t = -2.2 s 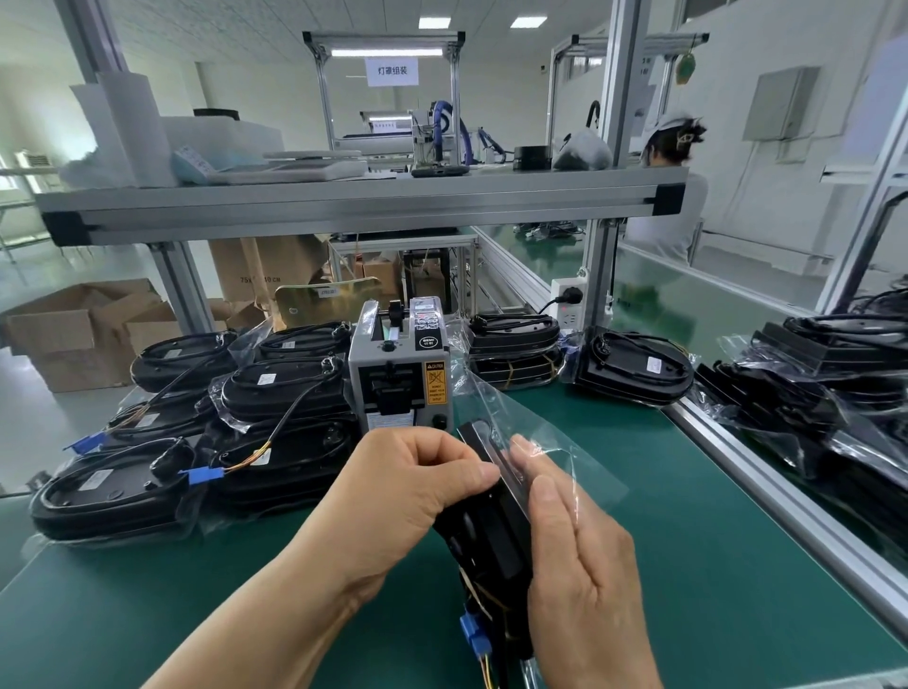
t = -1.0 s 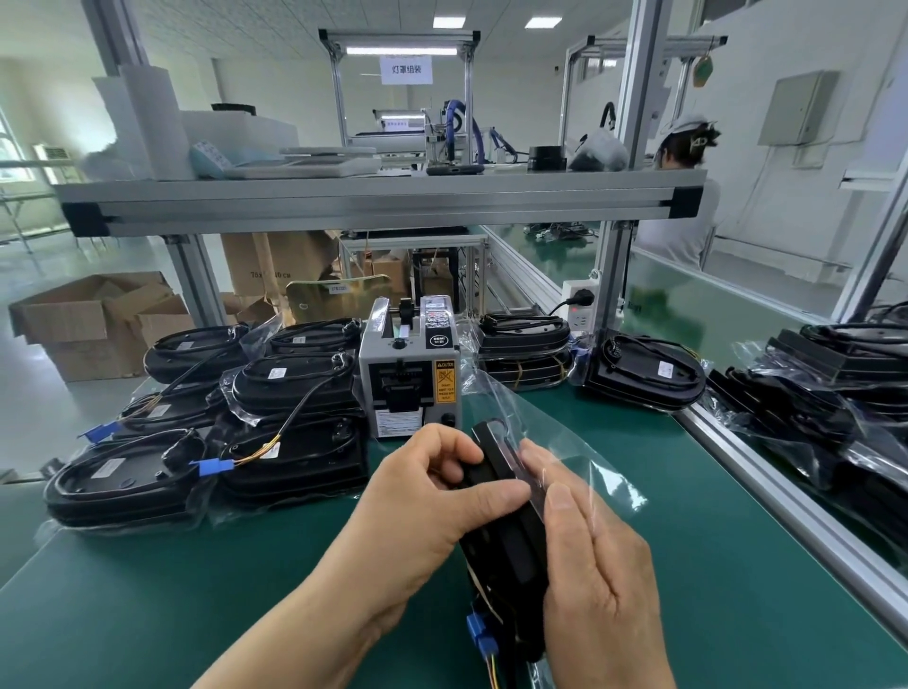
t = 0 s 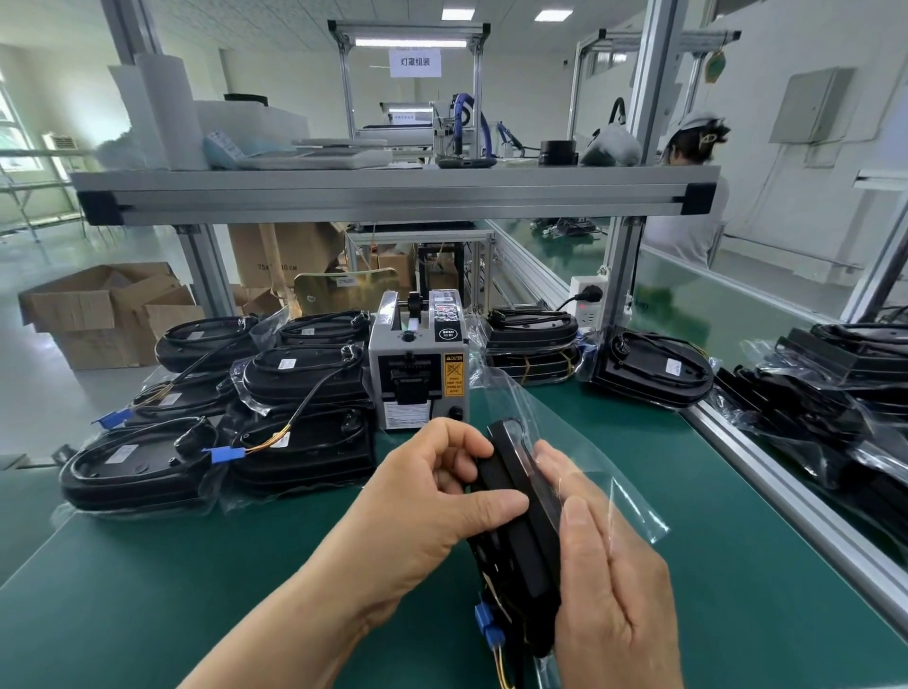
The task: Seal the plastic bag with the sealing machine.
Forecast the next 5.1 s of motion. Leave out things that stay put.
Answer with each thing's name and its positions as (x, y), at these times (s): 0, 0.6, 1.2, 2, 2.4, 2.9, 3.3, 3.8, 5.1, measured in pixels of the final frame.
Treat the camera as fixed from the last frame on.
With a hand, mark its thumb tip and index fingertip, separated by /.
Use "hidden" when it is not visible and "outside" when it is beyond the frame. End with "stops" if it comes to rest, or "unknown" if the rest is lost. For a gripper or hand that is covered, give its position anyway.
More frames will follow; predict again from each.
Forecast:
bagged black device with rubber bands: (522, 543) (476, 443) (481, 491) (471, 483) (476, 486) (480, 500) (483, 504) (483, 509) (482, 515)
left hand: (525, 512)/(496, 452) (482, 439)/(458, 375) (487, 540)/(485, 475) (402, 380)/(407, 387) (408, 372)/(404, 375) (492, 482)/(488, 493) (501, 481)/(496, 494) (502, 483)/(489, 496) (496, 494)/(482, 496)
right hand: (577, 508)/(537, 446) (491, 459)/(488, 400) (510, 493)/(513, 444) (498, 507)/(494, 467) (495, 517)/(493, 479) (503, 502)/(498, 473) (515, 498)/(494, 468) (510, 499)/(494, 467) (503, 497)/(489, 467)

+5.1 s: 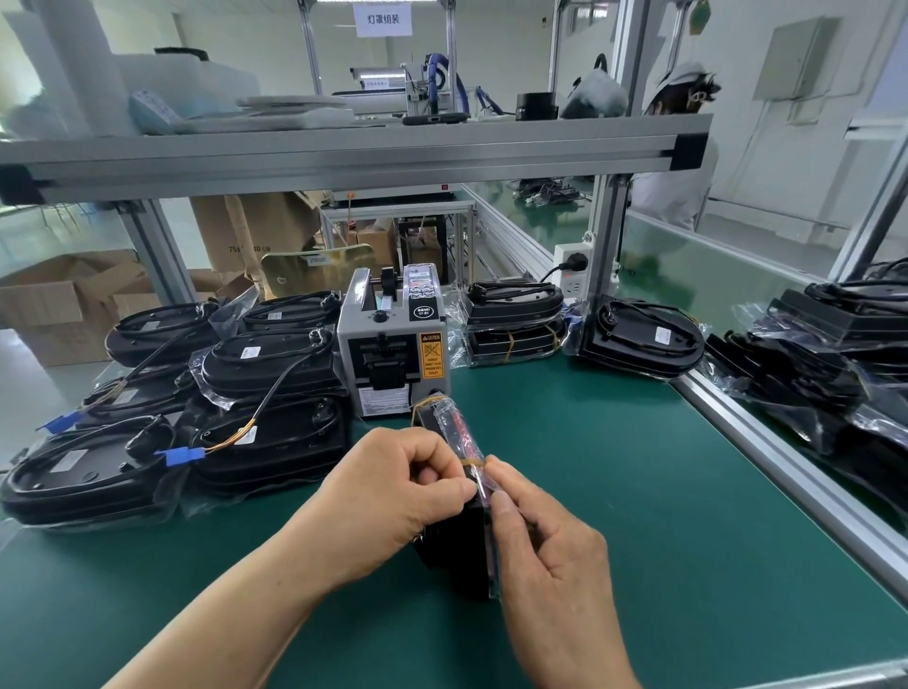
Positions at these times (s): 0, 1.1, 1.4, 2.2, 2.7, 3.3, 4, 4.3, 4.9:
bagged black device with rubber bands: (461, 514) (453, 504) (453, 495) (454, 492) (463, 491) stops
left hand: (475, 490)/(461, 491) (474, 469)/(431, 477) (479, 506)/(446, 483) (475, 503)/(438, 479) (398, 384)/(404, 402) (385, 359)/(378, 363) (450, 406)/(443, 411) (450, 406)/(439, 411) (454, 403)/(437, 398)
right hand: (484, 491)/(466, 462) (486, 492)/(462, 454) (505, 491)/(465, 468) (428, 389)/(447, 395) (453, 386)/(467, 405) stops

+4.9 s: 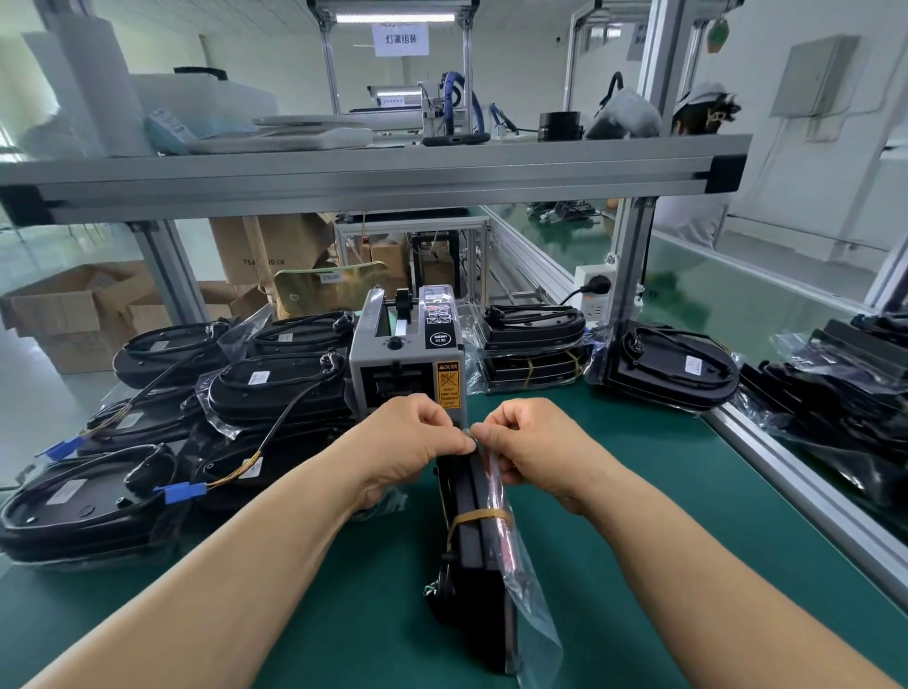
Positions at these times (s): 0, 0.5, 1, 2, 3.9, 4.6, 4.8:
bagged black device with rubber bands: (482, 543) (481, 544) (488, 541) (186, 489) (143, 400) stops
left hand: (473, 442)/(455, 436) (484, 437)/(465, 437) (466, 425)/(452, 440) (58, 477)/(99, 480) (361, 446)/(368, 422) (641, 340)/(588, 356) (640, 353)/(600, 364)
right hand: (466, 425)/(481, 441) (473, 425)/(481, 443) (484, 615)/(506, 486) (244, 457)/(296, 409) (437, 482)/(423, 484) (704, 378)/(748, 370) (701, 381)/(728, 371)

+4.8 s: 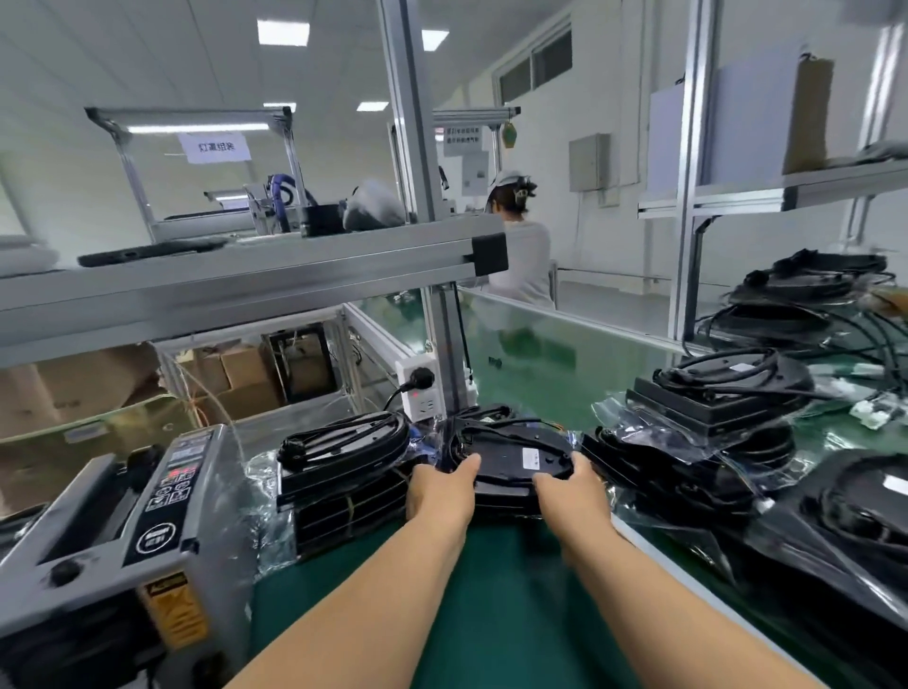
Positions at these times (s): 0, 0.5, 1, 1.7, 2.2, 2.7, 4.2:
bagged black oval device with blue connector: (511, 460) (380, 681) outside hidden hidden hidden hidden
left hand: (474, 453)/(440, 472) outside outside unknown
right hand: (540, 474)/(566, 450) outside/(561, 564) unknown

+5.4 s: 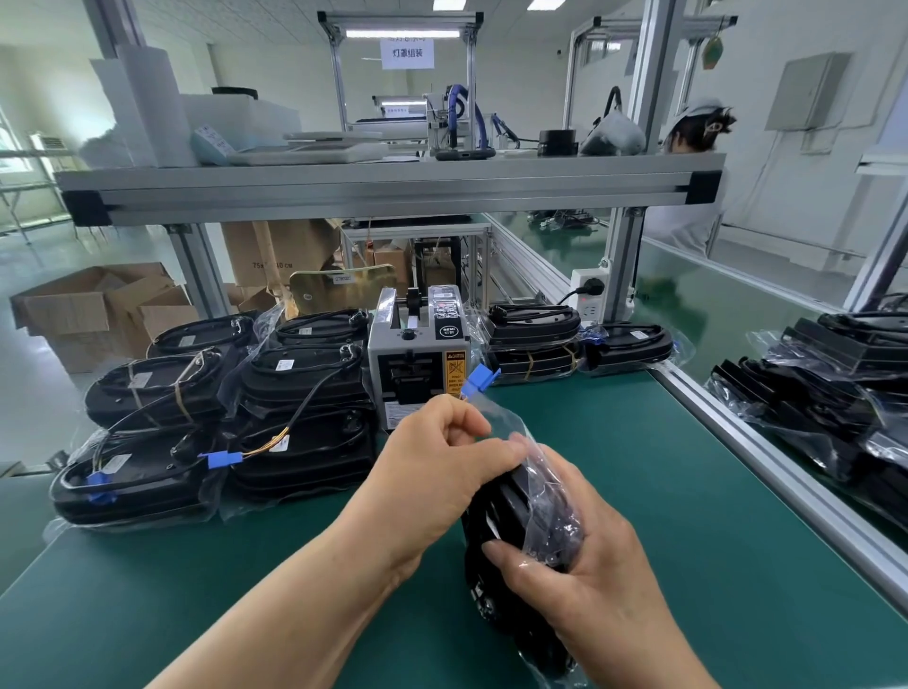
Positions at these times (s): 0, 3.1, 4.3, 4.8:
bagged black oval device with blue connector: (522, 547) (529, 525) (510, 491) (509, 496)
left hand: (529, 446)/(497, 433) (531, 512)/(521, 514) (504, 464)/(495, 462) (501, 474)/(490, 473)
right hand: (491, 565)/(505, 448) (565, 594)/(588, 505) (517, 536)/(540, 468) (517, 538)/(538, 468)

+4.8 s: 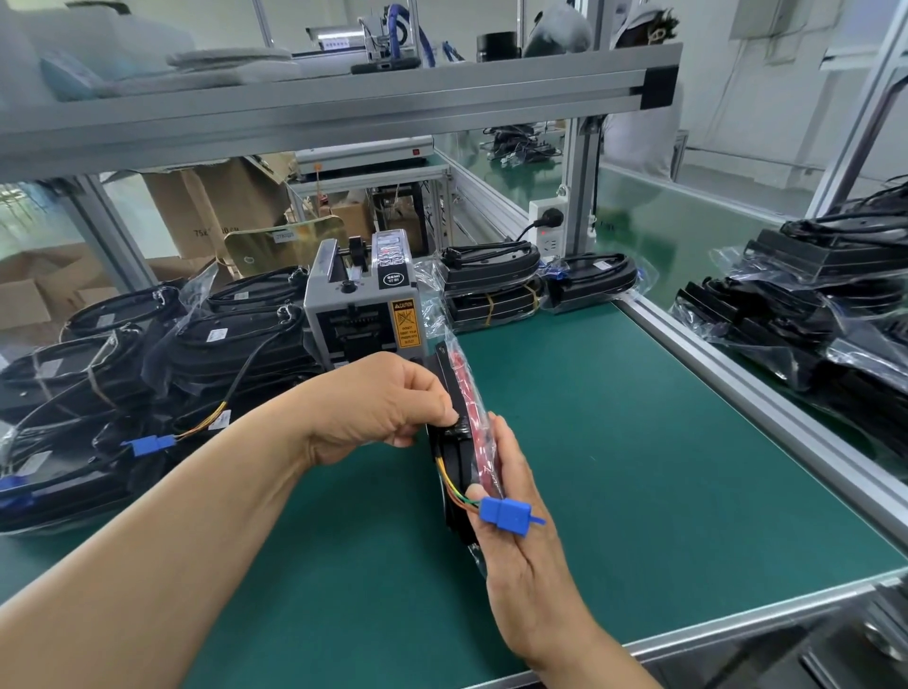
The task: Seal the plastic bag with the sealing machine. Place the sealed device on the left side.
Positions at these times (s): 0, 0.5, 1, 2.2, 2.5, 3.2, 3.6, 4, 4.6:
bagged black oval device with blue connector: (461, 448) (461, 446) (459, 438) (453, 427) (459, 422) (459, 431) stops
left hand: (452, 425)/(438, 426) (457, 419)/(443, 422) (461, 416)/(448, 419) (439, 372)/(436, 389) (438, 374)/(435, 389) (361, 333)/(361, 339) (360, 328)/(357, 332) (411, 336)/(403, 345) (445, 344)/(435, 345)
right hand: (470, 490)/(492, 414) (467, 491)/(492, 414) (463, 505)/(467, 396) (454, 506)/(463, 404) (454, 493)/(447, 398) (467, 487)/(525, 397) (462, 487)/(521, 396) (461, 481)/(499, 389) (468, 486)/(489, 381)

